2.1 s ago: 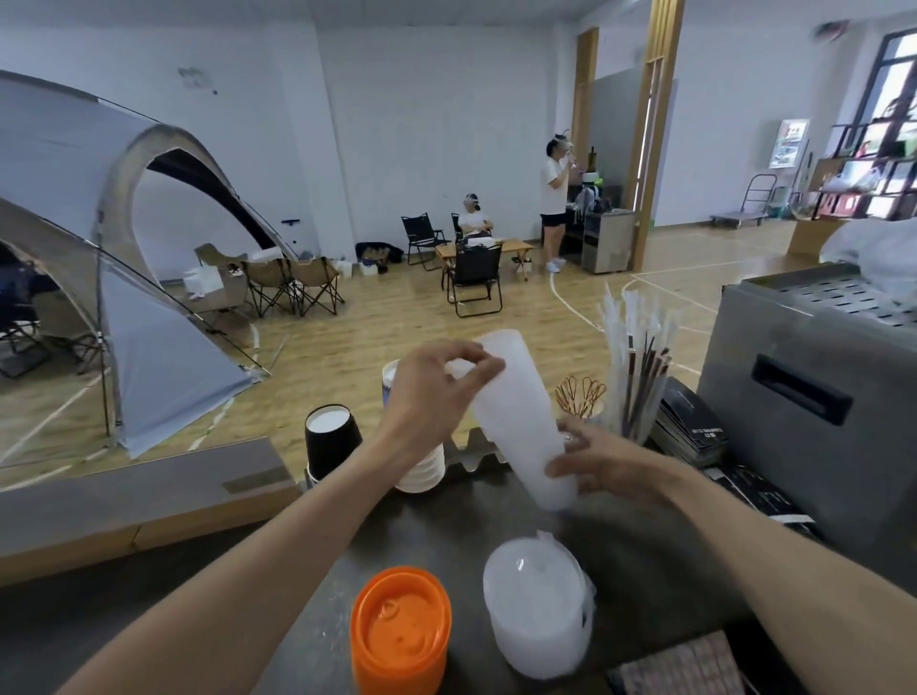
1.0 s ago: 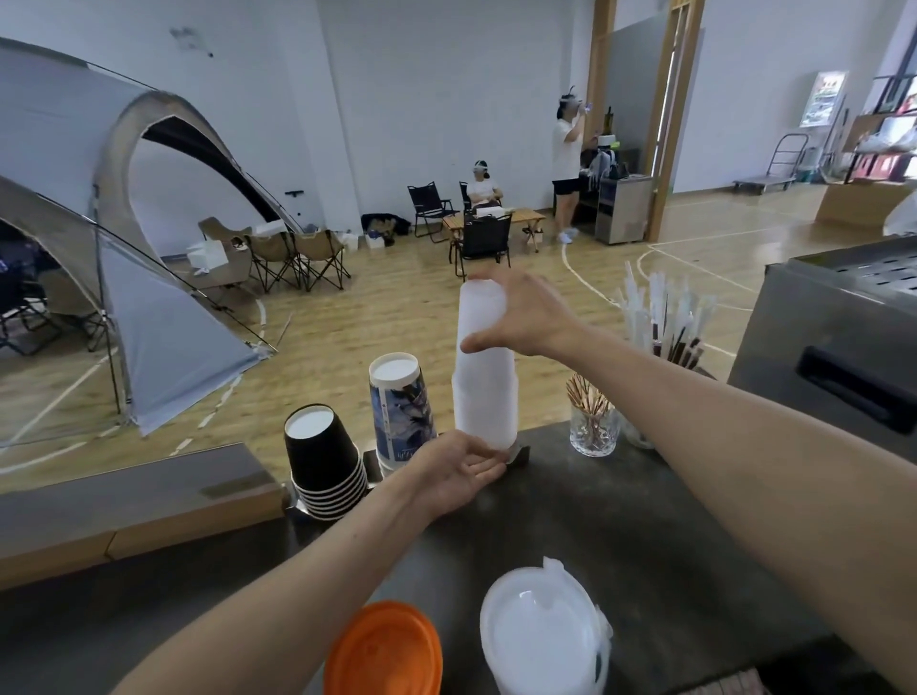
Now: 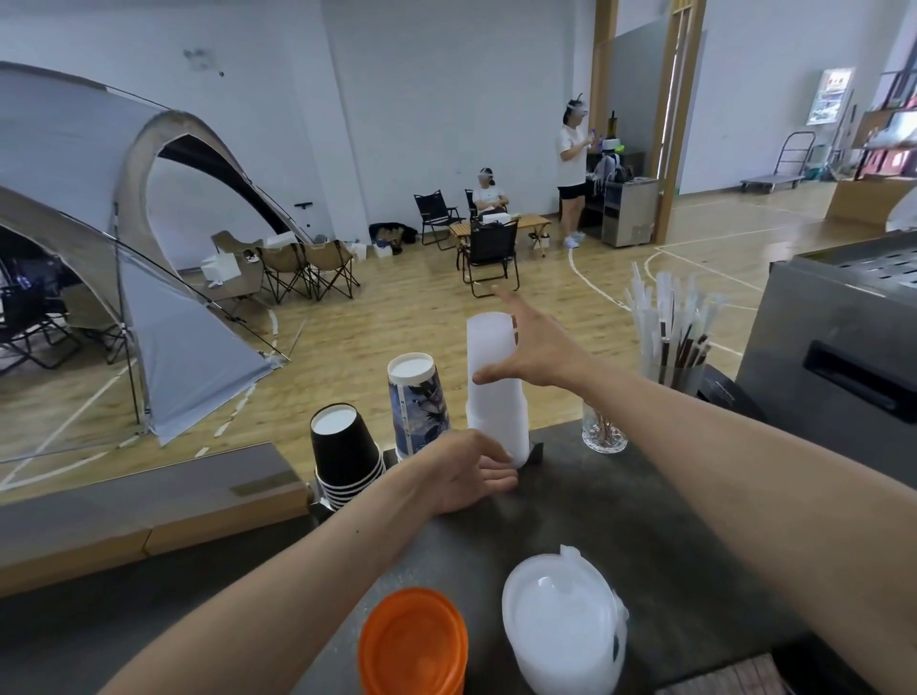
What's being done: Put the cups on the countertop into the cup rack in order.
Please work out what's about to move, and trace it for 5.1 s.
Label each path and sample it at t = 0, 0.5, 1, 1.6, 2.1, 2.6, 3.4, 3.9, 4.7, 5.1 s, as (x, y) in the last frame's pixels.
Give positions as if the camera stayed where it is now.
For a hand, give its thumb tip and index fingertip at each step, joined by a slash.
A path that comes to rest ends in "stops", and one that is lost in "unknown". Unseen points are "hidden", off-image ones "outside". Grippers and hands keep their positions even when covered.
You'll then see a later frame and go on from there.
stack of orange lids: (413, 646) (413, 646) (423, 660) (402, 532) (395, 531) stops
stack of translucent white lids: (565, 625) (565, 625) (565, 625) (565, 625) (565, 625) (567, 622) (509, 496) (502, 502) (507, 490) (507, 490)
left hand: (504, 470)/(487, 446) (437, 493)/(444, 462) outside/(404, 616) (391, 593)/(382, 499) (446, 604)/(432, 515) outside/(547, 589) (502, 530)/(487, 460) (509, 535)/(485, 459) (314, 639)/(274, 567) outside
right hand: (470, 383)/(494, 288) (500, 395)/(509, 366) outside/(401, 636) (401, 576)/(388, 507) (515, 564)/(499, 503) outside/(568, 595) (512, 545)/(499, 473) (523, 530)/(521, 471) (373, 597)/(363, 531) outside

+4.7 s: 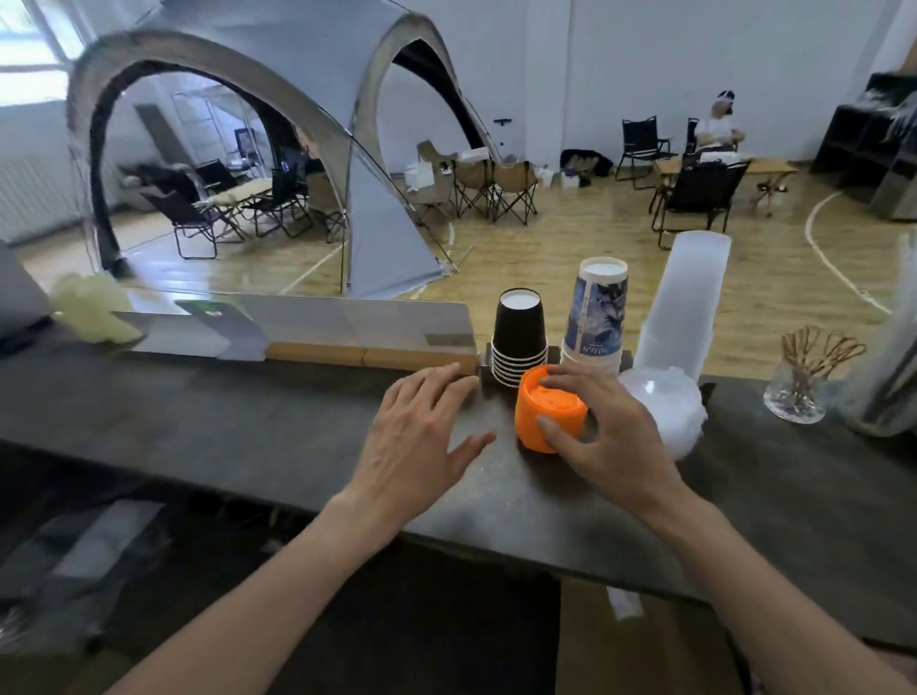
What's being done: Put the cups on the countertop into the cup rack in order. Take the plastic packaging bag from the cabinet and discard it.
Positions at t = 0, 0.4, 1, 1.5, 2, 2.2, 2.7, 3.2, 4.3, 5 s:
clear plastic bag with white label: (89, 566) (89, 566) (89, 566) (89, 566) (81, 554) (90, 557) (69, 541) (14, 564) outside outside
left hand: (490, 432)/(469, 377) (225, 531)/(202, 453) outside outside (62, 502)/(51, 511) (54, 528)/(56, 532) outside/(29, 524) outside outside outside
right hand: (539, 422)/(541, 375) (278, 519)/(287, 427) outside (40, 525)/(64, 502) (117, 502)/(167, 506) (83, 524)/(158, 521) (101, 520)/(110, 519) (59, 544)/(92, 522) outside outside

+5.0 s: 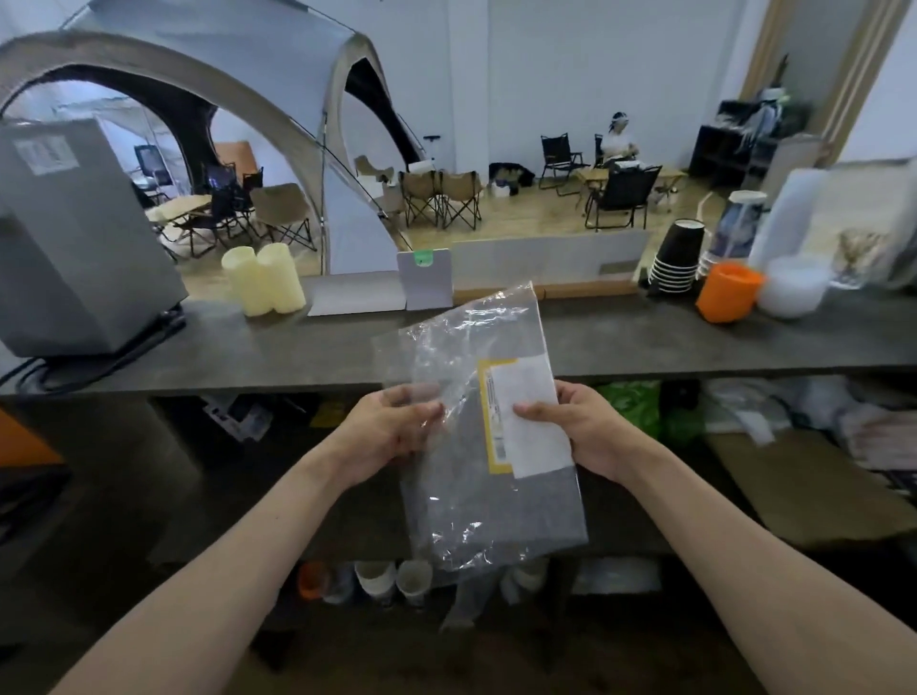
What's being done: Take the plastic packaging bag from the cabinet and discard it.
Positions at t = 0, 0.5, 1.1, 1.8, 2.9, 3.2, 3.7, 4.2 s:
clear plastic bag with white label: (487, 430) (635, 433) (859, 459) outside (911, 534) outside outside outside
brown cardboard box: hidden (819, 654) (819, 654) (819, 654) (827, 657) (863, 661) (870, 694) (846, 689)
left hand: (438, 411)/(442, 393) (560, 356)/(578, 334) (882, 417)/(891, 361) outside outside outside outside outside
right hand: (517, 411)/(508, 401) (735, 436)/(739, 432) outside outside outside outside outside outside

